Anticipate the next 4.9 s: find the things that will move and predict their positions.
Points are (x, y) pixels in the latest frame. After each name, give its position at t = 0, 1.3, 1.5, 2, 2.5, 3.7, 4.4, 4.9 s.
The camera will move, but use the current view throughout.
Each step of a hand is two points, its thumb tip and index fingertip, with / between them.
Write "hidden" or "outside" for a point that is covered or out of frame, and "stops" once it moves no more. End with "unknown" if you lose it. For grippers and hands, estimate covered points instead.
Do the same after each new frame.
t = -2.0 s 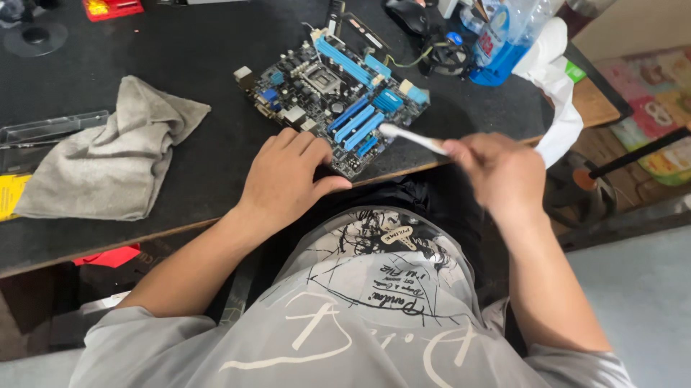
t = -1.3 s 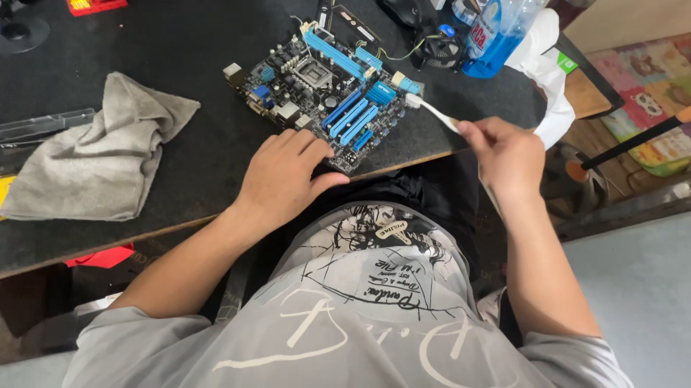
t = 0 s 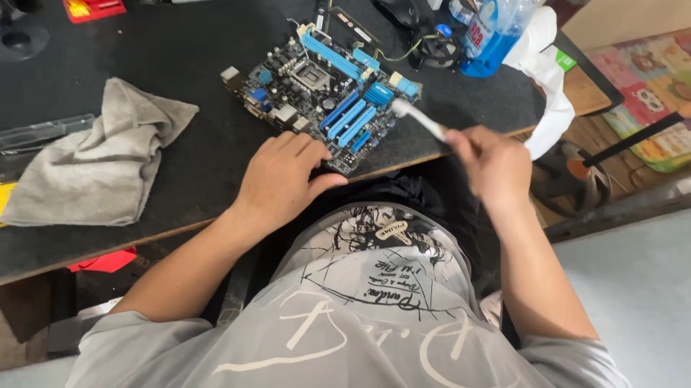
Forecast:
white toothbrush: (436, 129) (381, 162) (398, 162) (356, 153) (324, 125) (366, 178) (388, 179) (417, 164)
left hand: (344, 179)/(326, 159) (342, 179)/(326, 158) (341, 177)/(326, 156) (343, 182)/(309, 102) (345, 183)/(296, 98) (343, 194)/(302, 109) stops
right hand: (449, 134)/(457, 139) (391, 168)/(397, 167) (416, 167)/(418, 166) (367, 163)/(373, 166) (334, 139)/(351, 151) (380, 192)/(394, 200) (408, 184)/(415, 188) (434, 170)/(437, 171)

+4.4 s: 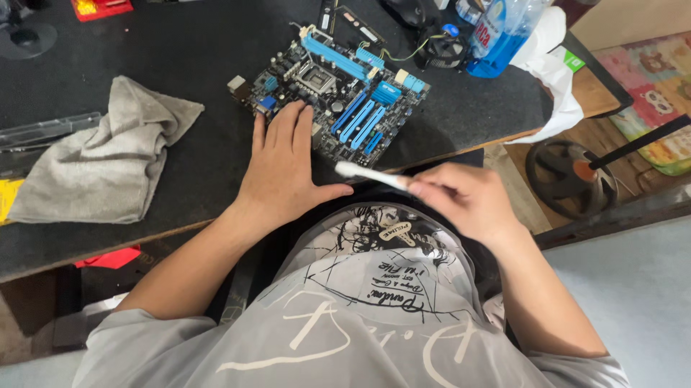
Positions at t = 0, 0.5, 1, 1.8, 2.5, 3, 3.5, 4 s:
white toothbrush: (393, 180) (422, 166) (418, 138) (437, 100) (411, 97) (438, 132) (433, 132) (439, 131)
left hand: (349, 195)/(310, 110) (349, 193)/(310, 109) (350, 192)/(310, 110) (353, 189)/(343, 124) (354, 190)/(346, 133) stops
right hand: (413, 185)/(419, 190) (439, 171)/(442, 173) (428, 144)/(437, 147) (450, 111)/(448, 104) (419, 108)/(422, 107) (449, 147)/(445, 136) (448, 149)/(442, 143) (452, 145)/(448, 140)

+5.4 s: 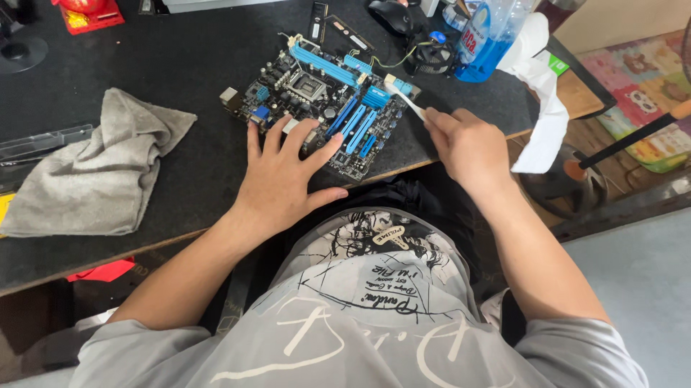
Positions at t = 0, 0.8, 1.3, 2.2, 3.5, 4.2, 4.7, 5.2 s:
white toothbrush: (419, 112) (411, 164) (409, 97) (411, 169) (386, 114) (341, 143) (371, 172) (397, 175)
left hand: (342, 192)/(342, 137) (342, 190)/(342, 137) (343, 192)/(343, 138) (341, 191)/(341, 138) (346, 191)/(313, 112) (347, 178)/(297, 112) (338, 175)/(287, 119) (339, 174)/(290, 119)
right hand: (430, 126)/(429, 115) (422, 183)/(416, 174) (418, 111)/(415, 98) (425, 191)/(417, 177) (402, 134)/(393, 119) (358, 155)/(350, 156) (396, 196)/(377, 173) (428, 200)/(408, 185)

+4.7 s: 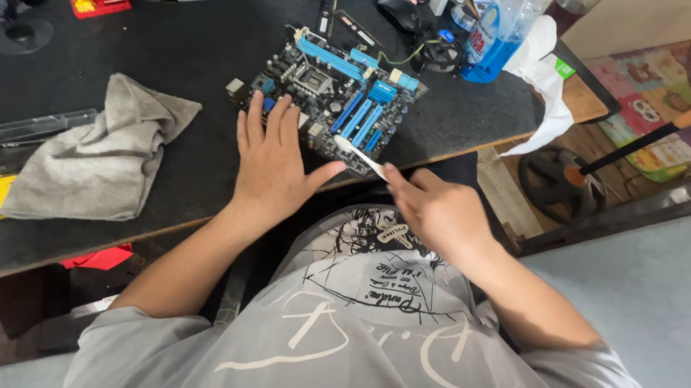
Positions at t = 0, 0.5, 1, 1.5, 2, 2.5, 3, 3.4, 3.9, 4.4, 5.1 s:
white toothbrush: (377, 168) (403, 172) (388, 170) (377, 168) (357, 178) (386, 184) (396, 205) (384, 162) (425, 158) (389, 123) (386, 119)
left hand: (343, 170)/(295, 112) (345, 169)/(298, 112) (342, 170)/(297, 111) (345, 173)/(298, 111) (341, 174)/(306, 107) (349, 183)/(312, 110) (344, 199)/(328, 111) (342, 197)/(330, 116) (347, 194)/(329, 117) (349, 197)/(331, 120) (349, 197)/(332, 122)
right hand: (401, 192)/(383, 170) (433, 198)/(413, 182) (405, 188)/(395, 177) (392, 185)/(396, 187) (375, 199)/(368, 195) (407, 203)/(395, 192) (417, 218)/(401, 205) (407, 178)/(390, 163) (447, 181)/(442, 151) (401, 113)/(394, 114) (389, 114)/(403, 107)

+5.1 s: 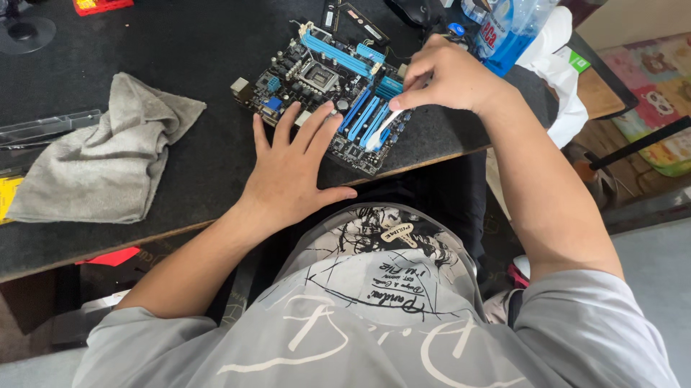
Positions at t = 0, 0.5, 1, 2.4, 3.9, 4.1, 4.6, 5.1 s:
white toothbrush: (394, 114) (439, 78) (436, 100) (421, 74) (421, 111) (399, 121) (435, 141) (446, 121)
right hand: (396, 110)/(412, 102) (439, 74)/(457, 64) (439, 94)/(454, 91) (422, 61)/(444, 62) (444, 124)/(432, 103) (422, 153)/(406, 124) (452, 163)/(436, 141) (456, 140)/(451, 125)

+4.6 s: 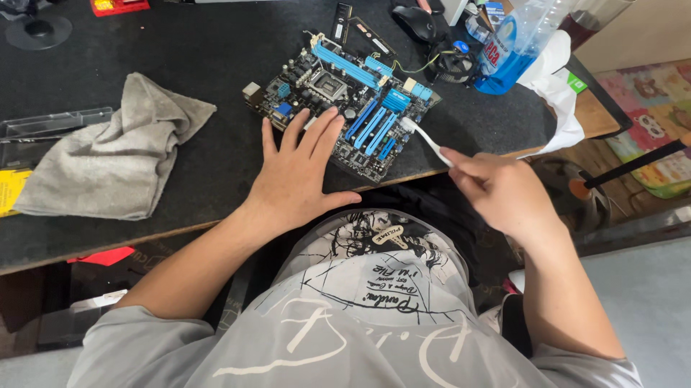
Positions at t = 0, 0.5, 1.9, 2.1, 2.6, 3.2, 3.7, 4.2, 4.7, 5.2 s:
white toothbrush: (439, 152) (450, 134) (442, 142) (444, 150) (448, 138) (442, 136) (423, 103) (443, 133) (436, 140) (438, 141)
right hand: (456, 174)/(440, 152) (460, 152)/(455, 138) (455, 168)/(446, 145) (456, 169)/(448, 149) (464, 156)/(453, 139) (453, 157)/(446, 138) (436, 123)/(422, 103) (455, 163)/(447, 140) (457, 163)/(442, 146) (460, 169)/(442, 147)

